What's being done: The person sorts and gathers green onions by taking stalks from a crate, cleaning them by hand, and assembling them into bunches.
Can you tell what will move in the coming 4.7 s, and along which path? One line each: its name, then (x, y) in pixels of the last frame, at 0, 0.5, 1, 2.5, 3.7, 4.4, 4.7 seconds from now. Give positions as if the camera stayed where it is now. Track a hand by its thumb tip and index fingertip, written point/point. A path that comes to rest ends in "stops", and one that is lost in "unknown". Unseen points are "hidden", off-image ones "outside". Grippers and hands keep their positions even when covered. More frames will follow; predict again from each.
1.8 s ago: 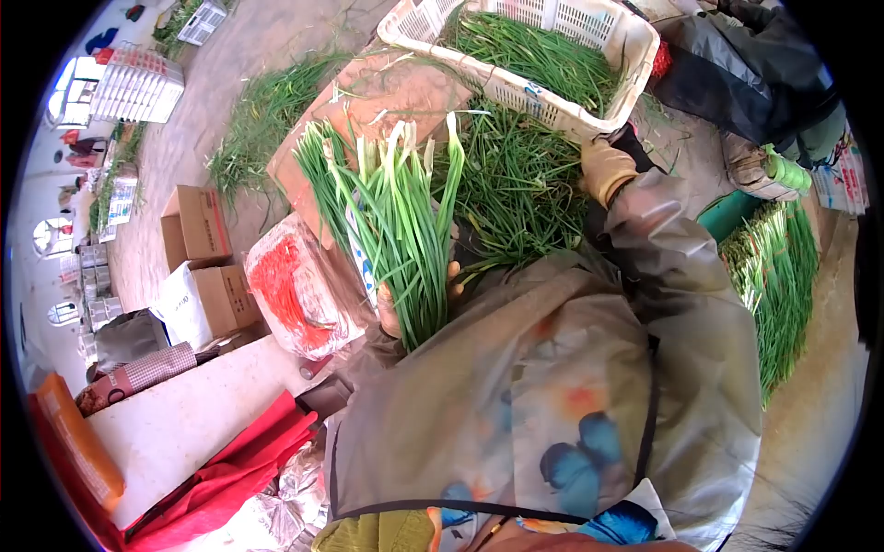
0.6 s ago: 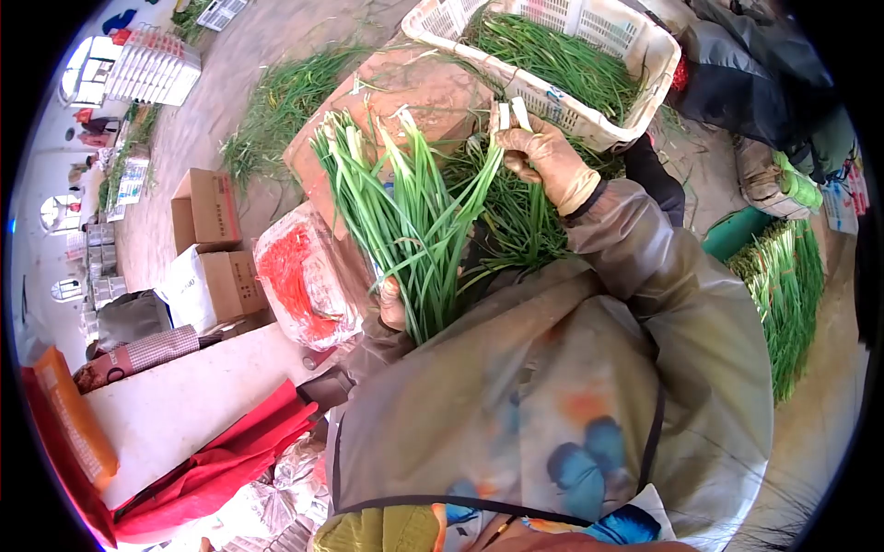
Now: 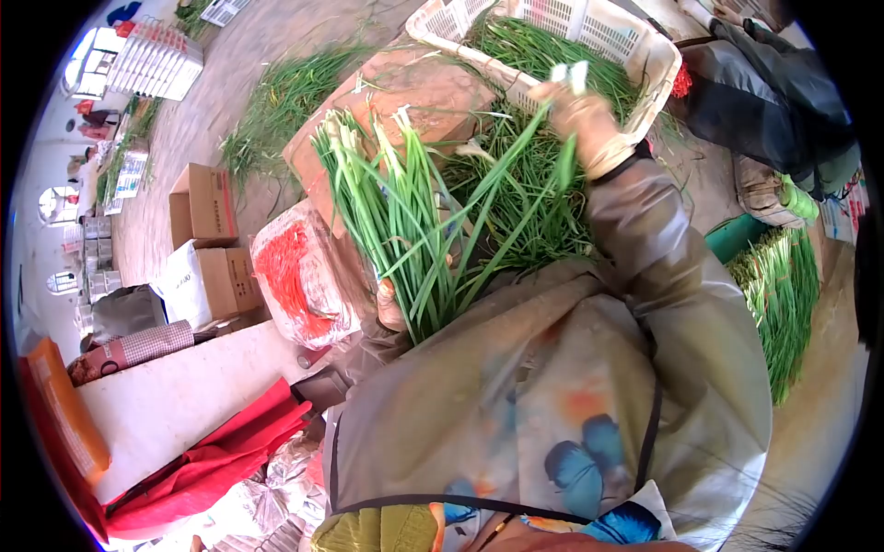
bunch of cleaned green onions: (425, 228) (434, 213) (429, 220) (435, 222) (439, 216) (462, 227) (464, 222)
left hand: (380, 285)/(413, 240) (427, 290)/(444, 254) (407, 289)/(425, 249) (415, 274)/(446, 230) (425, 233)/(450, 186) (422, 225)/(432, 193) (447, 236)/(457, 198)
right hand: (543, 92)/(537, 97) (470, 119)/(477, 122) (504, 122)/(495, 125) (470, 157)/(478, 160) (468, 130)/(460, 125) (493, 164)/(488, 161) (469, 155)/(470, 155)

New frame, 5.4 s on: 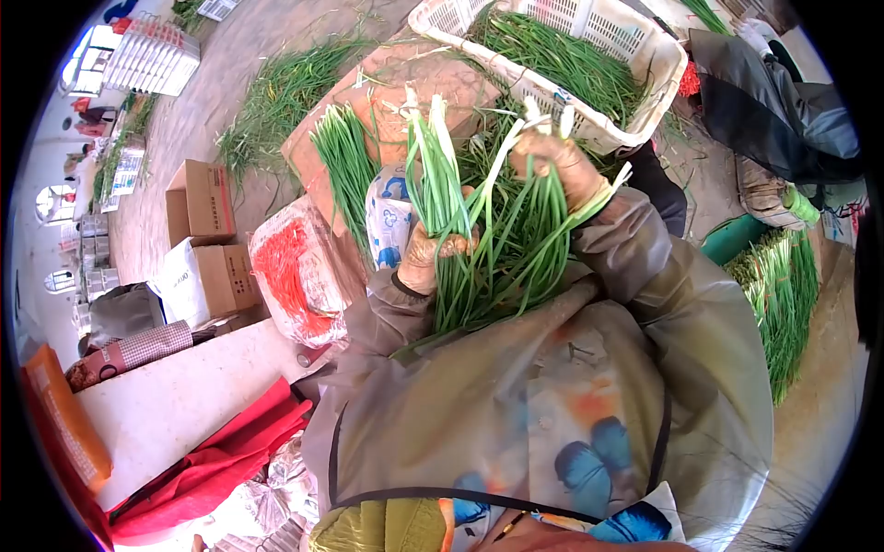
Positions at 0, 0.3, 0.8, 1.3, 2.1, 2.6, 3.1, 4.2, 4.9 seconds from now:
bunch of cleaned green onions: (481, 228) (482, 229) (471, 223) (471, 226) (469, 225) (475, 227) (516, 188) (493, 197) (469, 215)
left hand: (456, 248)/(468, 200) (431, 249)/(446, 203) (448, 247)/(455, 223) (457, 238)/(460, 202) (463, 236)/(459, 202) (459, 215)/(450, 186) (423, 224)/(413, 192) (461, 242)/(459, 209) (468, 253)/(461, 224)
right hand: (517, 141)/(516, 145) (555, 121)/(554, 137) (490, 140)/(489, 140) (476, 157)/(472, 148) (462, 150)/(460, 144) (476, 147)/(472, 142) (569, 32)/(584, 15) (508, 79)/(531, 53) (473, 143)/(482, 119)

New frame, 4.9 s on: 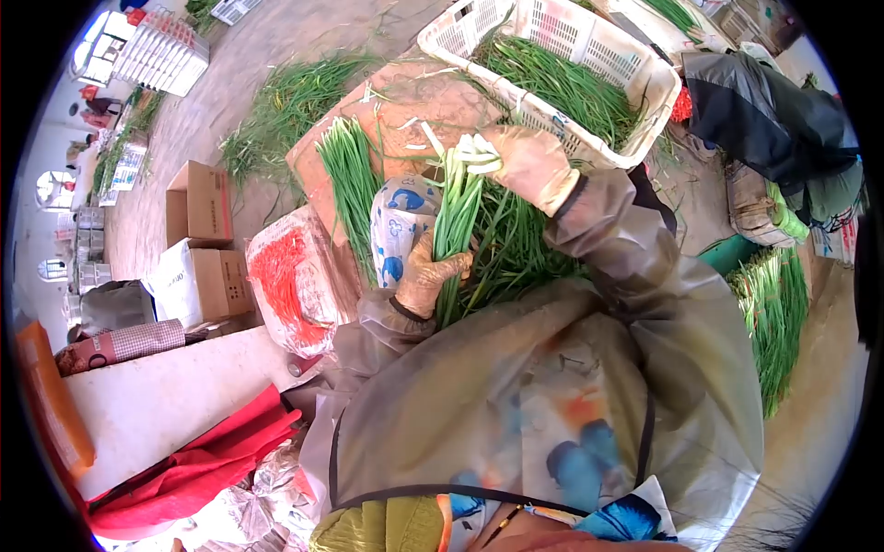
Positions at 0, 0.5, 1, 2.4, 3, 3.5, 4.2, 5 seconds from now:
bunch of cleaned green onions: (472, 225) (484, 224) (509, 202) (520, 222) (520, 209) (519, 223) (506, 227) (518, 231)
left hand: (469, 260)/(463, 234) (465, 262)/(461, 233) (409, 226)/(421, 197) (442, 211)/(434, 189) (431, 208)/(420, 190) (438, 195)/(450, 172) (431, 198)/(449, 190) (439, 203)/(449, 187)
right hand: (479, 157)/(488, 136) (482, 156)/(481, 144) (556, 86)/(547, 82) (523, 140)/(518, 126) (522, 120)/(531, 108) (499, 155)/(492, 145) (488, 160)/(488, 146) (501, 147)/(504, 138)

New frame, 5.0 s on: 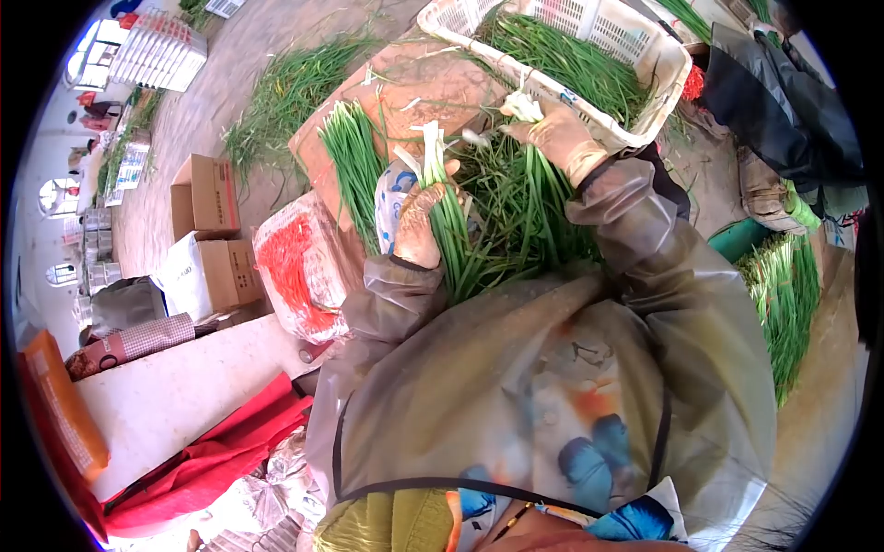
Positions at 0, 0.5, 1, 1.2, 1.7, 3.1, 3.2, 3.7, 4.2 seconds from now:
bunch of cleaned green onions: (525, 214) (495, 222) (500, 222) (519, 210) (489, 225) (508, 197) (527, 168) (559, 144) (558, 172)
left hand: (441, 187)/(451, 169) (468, 192)/(465, 173) (460, 189)/(462, 173) (440, 188)/(446, 170) (465, 189)/(462, 172) (433, 182)/(427, 169) (439, 186)/(435, 167) (470, 149)/(463, 123) (502, 137)/(504, 120)
right hand: (504, 127)/(509, 117) (468, 173)/(471, 151) (473, 175)/(474, 169) (494, 162)/(488, 154) (465, 175)/(465, 154) (499, 130)/(501, 119) (524, 88)/(524, 82) (545, 54)/(546, 41) (529, 96)/(523, 84)

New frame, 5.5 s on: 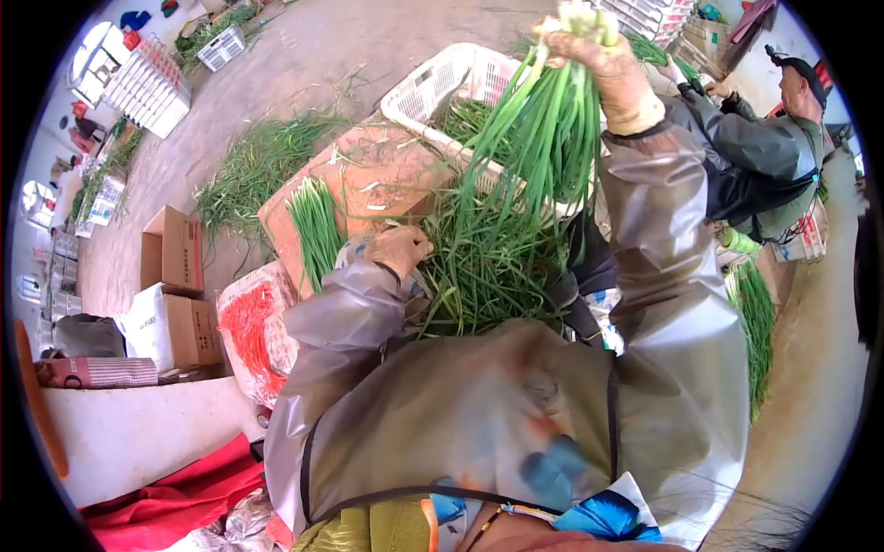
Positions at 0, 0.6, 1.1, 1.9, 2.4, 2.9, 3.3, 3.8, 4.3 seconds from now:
bunch of cleaned green onions: (552, 121) (523, 164) (474, 269) (476, 275) (473, 271) (445, 270) (348, 206) (359, 276) (297, 197)
left hand: (430, 246)/(421, 242) (438, 166)/(418, 115) (484, 218)/(498, 200) (484, 213)/(486, 202) (482, 223)/(489, 201) (420, 209)/(432, 185) (224, 222)/(230, 219) (211, 253)/(212, 241) (187, 241)/(191, 235)
right hand: (551, 33)/(550, 17) (479, 86)/(469, 81) (471, 94)/(466, 93) (445, 188)/(431, 171) (481, 103)/(477, 103) (508, 107)/(513, 101) (554, 198)/(557, 198) (501, 220)/(492, 205) (505, 172)/(506, 162)

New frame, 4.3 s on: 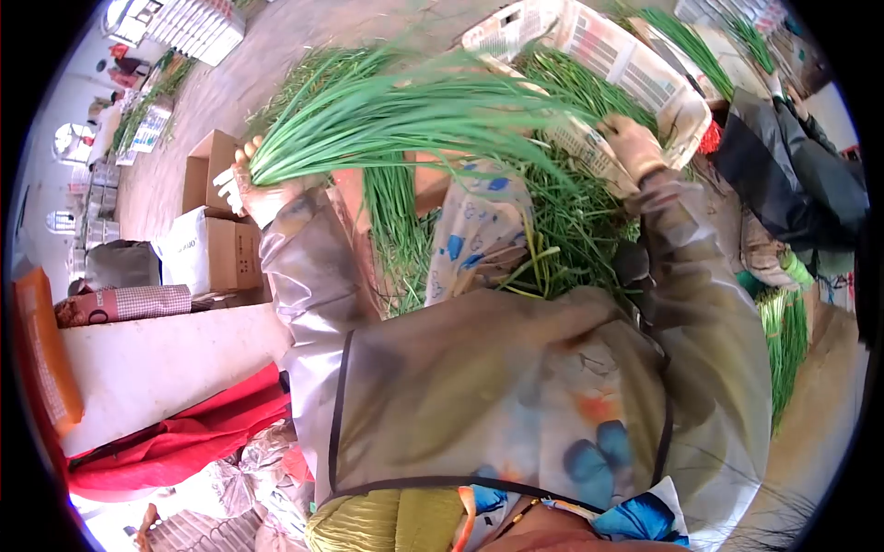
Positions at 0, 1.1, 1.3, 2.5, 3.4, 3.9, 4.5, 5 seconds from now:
bunch of cleaned green onions: (373, 124) (383, 174) (391, 159) (376, 160) (376, 155) (378, 165) stops
bunch of uncleaned green onions: hidden hidden hidden (574, 134) (536, 117) (583, 106) (631, 117) (697, 101)
left hand: (237, 166)/(242, 160) (374, 152)/(368, 143) (379, 144)/(358, 135) (400, 161)/(361, 147) (400, 159)/(363, 143) (574, 88)/(543, 58) (636, 143)/(625, 103) (589, 101)/(579, 85)
right hand: (603, 136)/(604, 125) (418, 193)/(419, 177) (494, 167)/(489, 154) (621, 139)/(628, 132) (547, 127)/(551, 107) (591, 113)/(596, 96) (629, 104)/(635, 95) (729, 81)/(732, 73)

